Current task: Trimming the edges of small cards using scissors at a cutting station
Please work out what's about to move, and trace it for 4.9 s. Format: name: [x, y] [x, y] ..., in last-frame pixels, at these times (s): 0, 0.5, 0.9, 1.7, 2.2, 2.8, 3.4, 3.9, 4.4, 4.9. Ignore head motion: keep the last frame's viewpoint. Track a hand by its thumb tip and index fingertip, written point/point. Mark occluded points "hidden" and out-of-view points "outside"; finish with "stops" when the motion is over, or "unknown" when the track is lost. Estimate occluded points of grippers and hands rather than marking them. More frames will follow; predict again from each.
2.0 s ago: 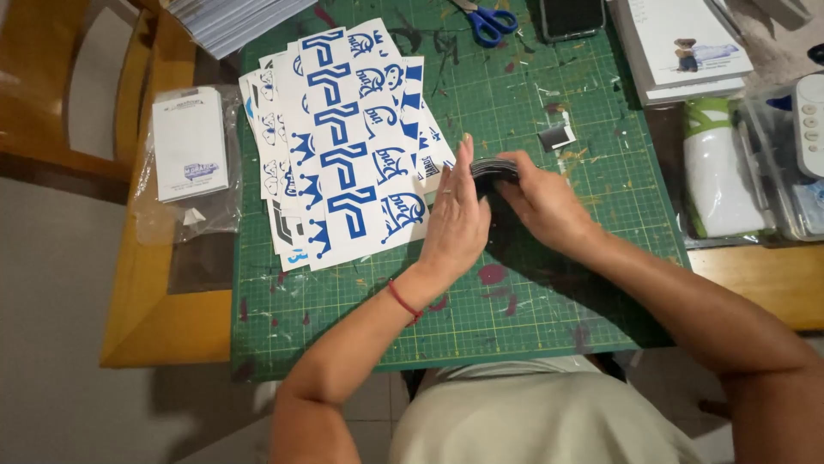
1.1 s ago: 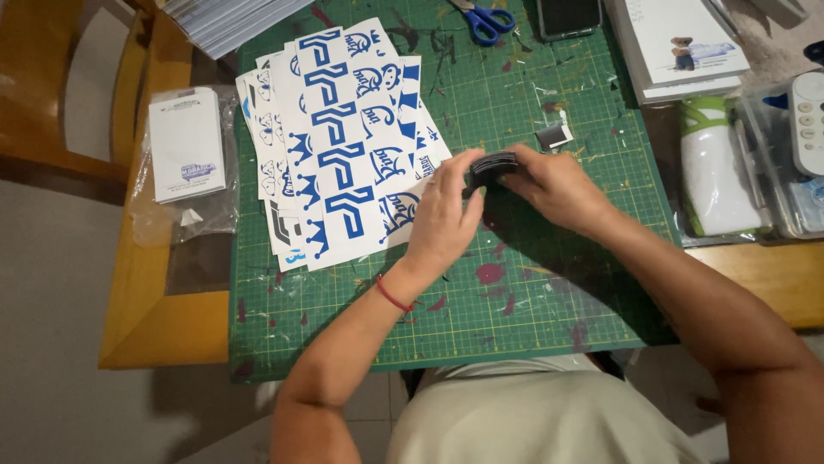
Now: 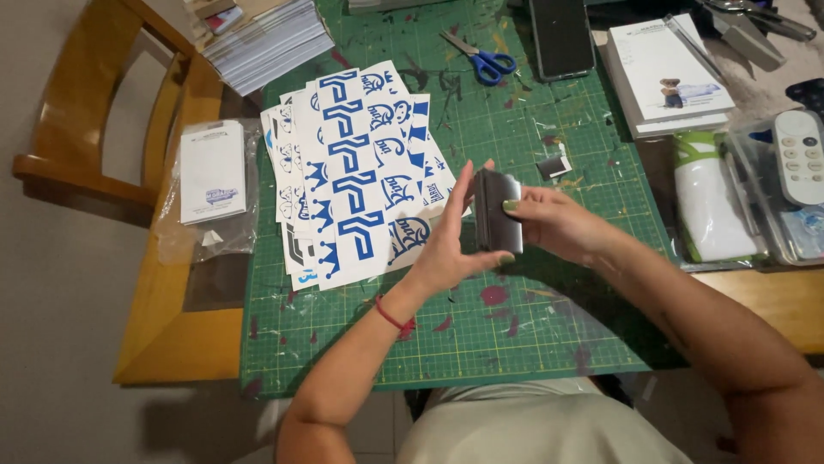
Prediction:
stack of black cards: [497, 211] [492, 220] [490, 216] [496, 192] [511, 170] [510, 168] [508, 168] [504, 161] [503, 166] [507, 169]
left hand: [516, 264]/[469, 162] [518, 257]/[474, 172] [513, 252]/[473, 175] [479, 207]/[487, 180] [494, 190]/[496, 148] [498, 187]/[502, 146] [502, 186]/[502, 145] [498, 181]/[490, 140] [502, 181]/[499, 151] [505, 183]/[504, 145]
right hand: [502, 204]/[496, 212] [496, 211]/[475, 217] [501, 217]/[472, 221] [504, 210]/[499, 188] [517, 192]/[523, 153] [524, 193]/[531, 133] [531, 173]/[525, 162] [528, 190]/[524, 181] [529, 170]/[516, 156] [532, 169]/[522, 167]

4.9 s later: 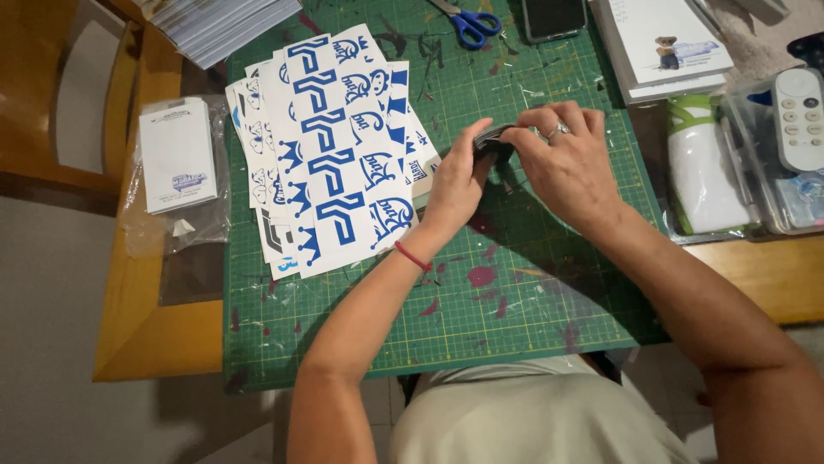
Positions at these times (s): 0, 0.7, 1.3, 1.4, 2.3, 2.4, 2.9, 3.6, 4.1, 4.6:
single black card: hidden hidden hidden hidden [539, 113] [562, 91] hidden hidden hidden hidden
left hand: [491, 157]/[490, 116] [489, 162]/[485, 109] [492, 163]/[482, 109] [494, 162]/[483, 108] [496, 147]/[497, 132] [499, 152]/[495, 134] [495, 156]/[490, 121] [488, 159]/[473, 136] [485, 160]/[478, 136] [482, 188]/[474, 140]
right hand: [519, 142]/[509, 140] [512, 149]/[513, 146] [522, 140]/[516, 140] [521, 140]/[516, 139] [582, 93]/[570, 97] [604, 74]/[599, 80] [519, 123]/[519, 119] [507, 160]/[518, 135] [508, 176]/[521, 122] [505, 160]/[491, 134]

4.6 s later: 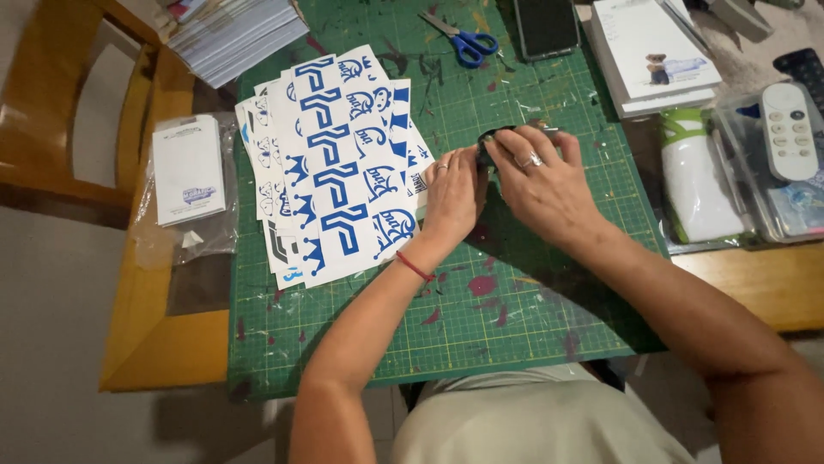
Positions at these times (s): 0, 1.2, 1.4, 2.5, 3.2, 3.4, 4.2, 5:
left hand: [482, 197]/[474, 151] [485, 168]/[480, 141] [490, 170]/[479, 144] [490, 184]/[475, 134] [488, 169]/[478, 144] [490, 168]/[478, 145] [479, 173]/[479, 138] [478, 175]/[478, 139]
right hand: [504, 169]/[490, 144] [518, 154]/[527, 105] [501, 178]/[514, 117] [499, 180]/[506, 131] [515, 163]/[521, 116] [520, 152]/[516, 132] [517, 163]/[518, 149] [520, 152]/[515, 143]

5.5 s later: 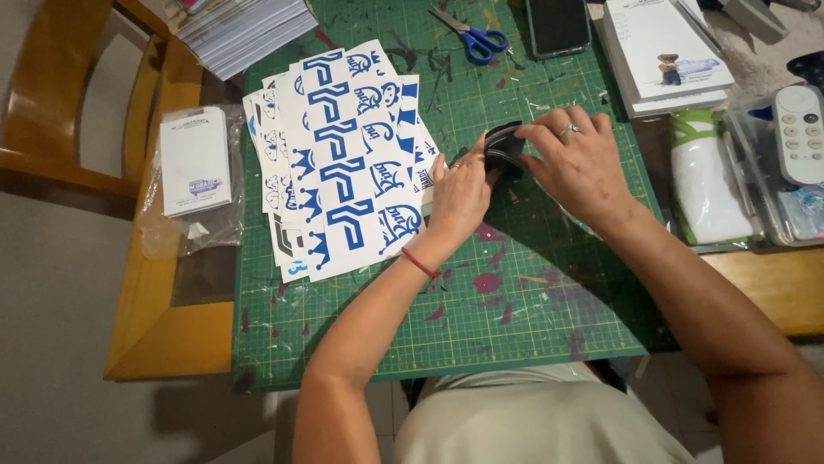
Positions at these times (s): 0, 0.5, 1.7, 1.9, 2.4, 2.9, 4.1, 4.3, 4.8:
left hand: [490, 174]/[484, 143] [489, 177]/[485, 137] [493, 173]/[483, 156] [494, 179]/[484, 156] [499, 170]/[489, 164] [501, 172]/[480, 161] [481, 179]/[483, 160] stops
right hand: [525, 158]/[523, 132] [525, 160]/[526, 148] [532, 147]/[539, 136] [531, 150]/[539, 135] [523, 162]/[531, 157] [514, 171]/[531, 168] [529, 158]/[523, 140] stops

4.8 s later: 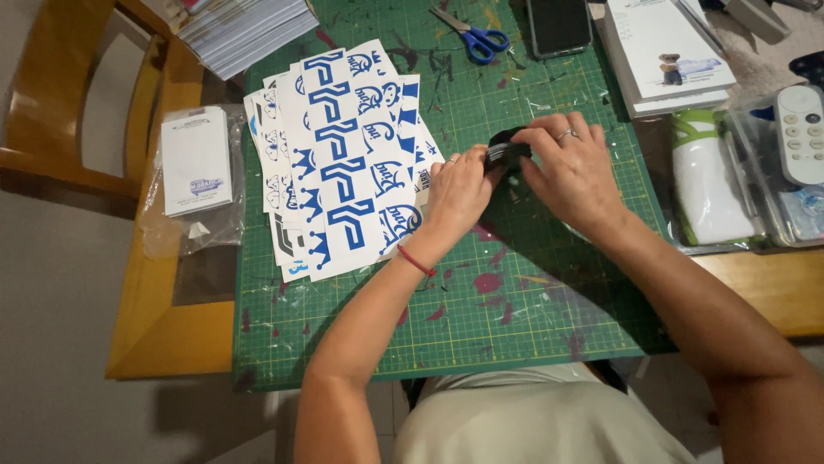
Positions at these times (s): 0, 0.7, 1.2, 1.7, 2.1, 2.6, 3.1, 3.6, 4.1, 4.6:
left hand: [501, 170]/[487, 158] [491, 171]/[486, 153] [487, 172]/[486, 159] [497, 168]/[487, 161] [491, 171]/[486, 162] [493, 170]/[489, 162] [496, 170]/[488, 161] [493, 172]/[488, 163] [488, 176]/[486, 162] [489, 182]/[488, 165]
right hand: [526, 163]/[518, 140] [531, 146]/[516, 138] [534, 153]/[520, 151] [536, 154]/[518, 155] [538, 152]/[523, 150] [534, 152]/[524, 151] [533, 149]/[524, 141] [537, 147]/[526, 150] [536, 145]/[521, 148] [530, 154]/[520, 148]

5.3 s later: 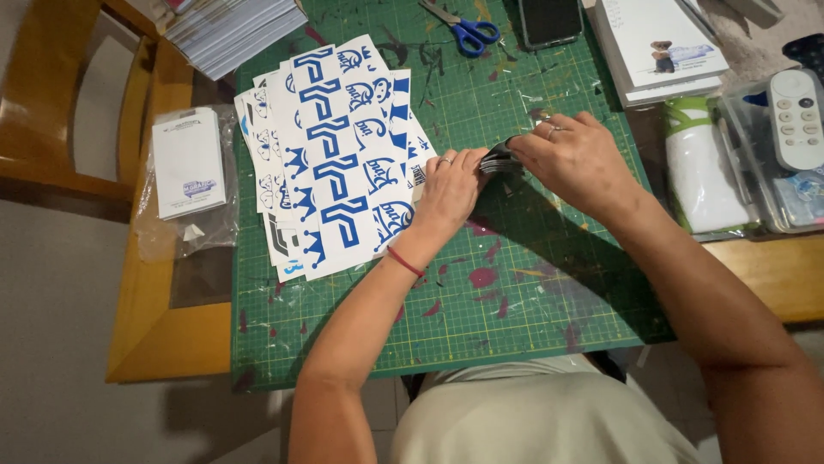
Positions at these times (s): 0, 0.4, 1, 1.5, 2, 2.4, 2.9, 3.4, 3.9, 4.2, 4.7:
stack of black cards: [500, 161] [498, 152] [499, 149] [494, 140] [500, 145] [503, 146] [501, 146] [504, 144] [510, 148] [510, 142] [502, 145]
single black card: hidden hidden [510, 135] [529, 143] hidden hidden hidden hidden hidden hidden hidden
left hand: [486, 175]/[486, 156] [490, 171]/[483, 152] [486, 167]/[481, 152] [491, 154]/[484, 165] [485, 185]/[481, 153] [490, 173]/[481, 150] [492, 168]/[480, 151] [487, 171]/[483, 135] [491, 162]/[496, 121] [488, 158]/[510, 132] [497, 185]/[474, 124]
right hand: [513, 153]/[516, 148] [523, 154]/[512, 145] [529, 130]/[516, 123] [561, 132]/[545, 115] [524, 143]/[523, 130] [522, 164]/[519, 127] [510, 166]/[518, 150] stops

